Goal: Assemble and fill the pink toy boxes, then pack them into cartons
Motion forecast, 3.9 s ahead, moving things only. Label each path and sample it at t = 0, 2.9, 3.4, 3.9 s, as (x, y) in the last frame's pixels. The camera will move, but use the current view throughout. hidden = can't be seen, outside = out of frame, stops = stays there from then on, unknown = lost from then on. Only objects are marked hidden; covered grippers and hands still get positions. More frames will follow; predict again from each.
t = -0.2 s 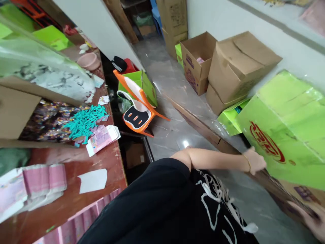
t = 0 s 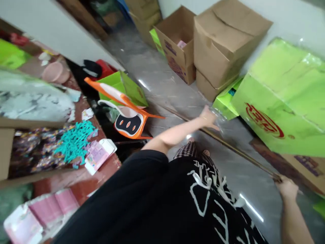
brown cardboard carton: (223, 142) (205, 142) (208, 137) (204, 141)

